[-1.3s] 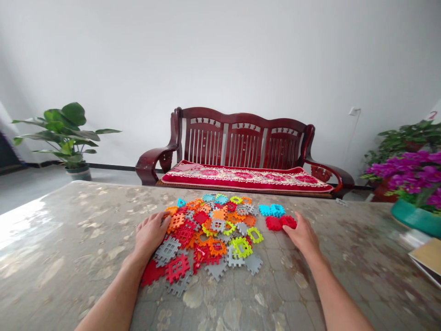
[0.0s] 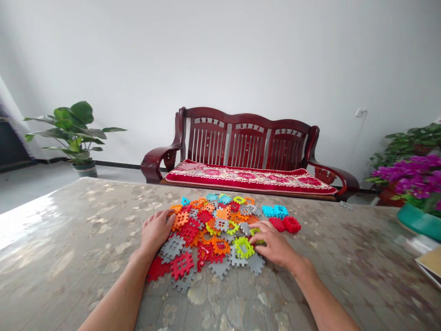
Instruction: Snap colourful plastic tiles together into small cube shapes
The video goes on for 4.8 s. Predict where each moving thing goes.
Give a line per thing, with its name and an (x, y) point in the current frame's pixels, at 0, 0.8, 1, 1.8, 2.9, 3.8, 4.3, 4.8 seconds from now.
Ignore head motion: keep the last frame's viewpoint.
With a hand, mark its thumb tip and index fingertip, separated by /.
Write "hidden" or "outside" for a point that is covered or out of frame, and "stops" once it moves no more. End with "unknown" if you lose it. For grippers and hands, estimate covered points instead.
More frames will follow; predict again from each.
lime green frame tile: (244, 247) (238, 241) (241, 245) (240, 245) (237, 243) (236, 243) (236, 243) (237, 256)
right hand: (259, 247)/(250, 247) (250, 233)/(248, 237) (249, 233)/(248, 238) (251, 240)/(246, 240) (248, 240)/(244, 241) (245, 238)/(243, 241) (247, 234)/(247, 238) (254, 221)/(252, 224)

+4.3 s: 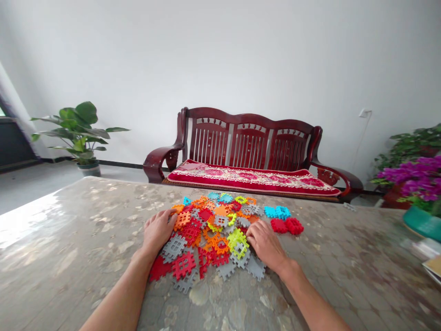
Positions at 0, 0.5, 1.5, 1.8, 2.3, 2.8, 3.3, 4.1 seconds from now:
red plastic tile: hidden (251, 220) (253, 224) (253, 224) (253, 223) (294, 219) (294, 222) (293, 222)
lime green frame tile: (238, 244) (243, 255) stops
right hand: (249, 235)/(249, 239) (256, 222)/(254, 225) (256, 232)/(253, 214) (255, 231)/(253, 214) (256, 230)/(252, 213) (296, 223)/(295, 206) (302, 224)/(298, 209) (291, 225)/(295, 212)

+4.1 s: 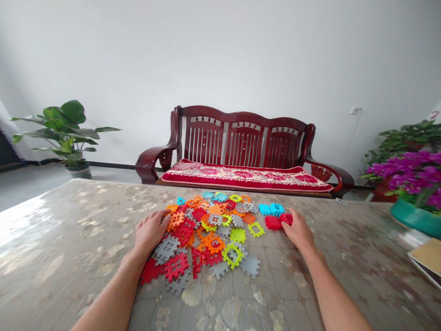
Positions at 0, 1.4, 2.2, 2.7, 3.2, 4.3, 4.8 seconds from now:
red window tile: (205, 257) hidden (238, 228) (238, 229) (245, 221) (245, 225) (273, 210)
right hand: (285, 221)/(288, 209) (215, 251)/(208, 238) (247, 222)/(243, 218) (238, 234)/(236, 221) (250, 220)/(248, 217) (249, 235)/(243, 216) (270, 213)/(274, 203)

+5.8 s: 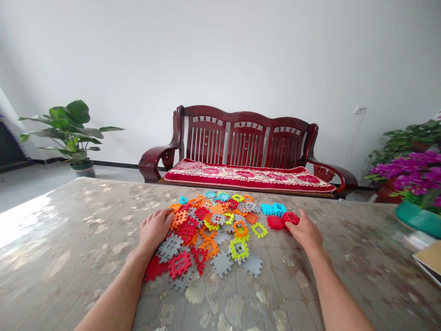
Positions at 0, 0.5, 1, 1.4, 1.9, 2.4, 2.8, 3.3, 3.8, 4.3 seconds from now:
right hand: (289, 221)/(300, 210) (289, 223)/(298, 211) (289, 222)/(297, 214) (288, 216)/(295, 207) (243, 230)/(237, 222) (204, 223)/(200, 211) (206, 210)/(201, 207) (208, 217)/(205, 206) (203, 211)/(199, 209) (204, 212)/(200, 209)

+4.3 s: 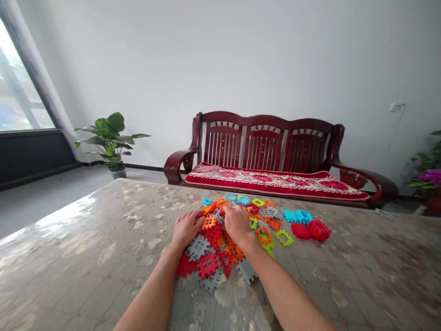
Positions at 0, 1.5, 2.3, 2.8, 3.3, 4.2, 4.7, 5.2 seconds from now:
red plastic tile: hidden (301, 223) (303, 228) (320, 227) stops
red plastic tile: (253, 209) (253, 209) (253, 209) (253, 209) (252, 209) (252, 210) (257, 204) (267, 225)
right hand: (228, 214)/(223, 212) (303, 229)/(298, 213) (309, 233)/(296, 221) (269, 221)/(261, 214) (257, 213)/(249, 208) (258, 212)/(248, 203) (261, 204)/(256, 194) (269, 231)/(262, 215)

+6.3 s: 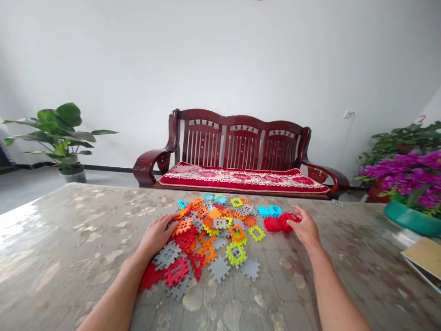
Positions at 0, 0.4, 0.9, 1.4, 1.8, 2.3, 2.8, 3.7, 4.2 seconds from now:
grey window tile: (220, 223) (220, 223) (220, 223) (220, 223) (220, 223) (222, 227) (230, 220) stops
left hand: (177, 222)/(180, 217) (176, 222)/(179, 217) (176, 222)/(179, 217) (176, 222)/(180, 217) (176, 223)/(180, 217) (172, 222)/(174, 224) (176, 219)/(178, 220) stops
right hand: (289, 219)/(294, 206) (285, 220)/(293, 207) (285, 221)/(295, 207) (250, 223)/(245, 215) (228, 231)/(223, 217) (230, 231)/(221, 228) (236, 225)/(233, 213) (237, 225)/(231, 221) (196, 240)/(194, 219)

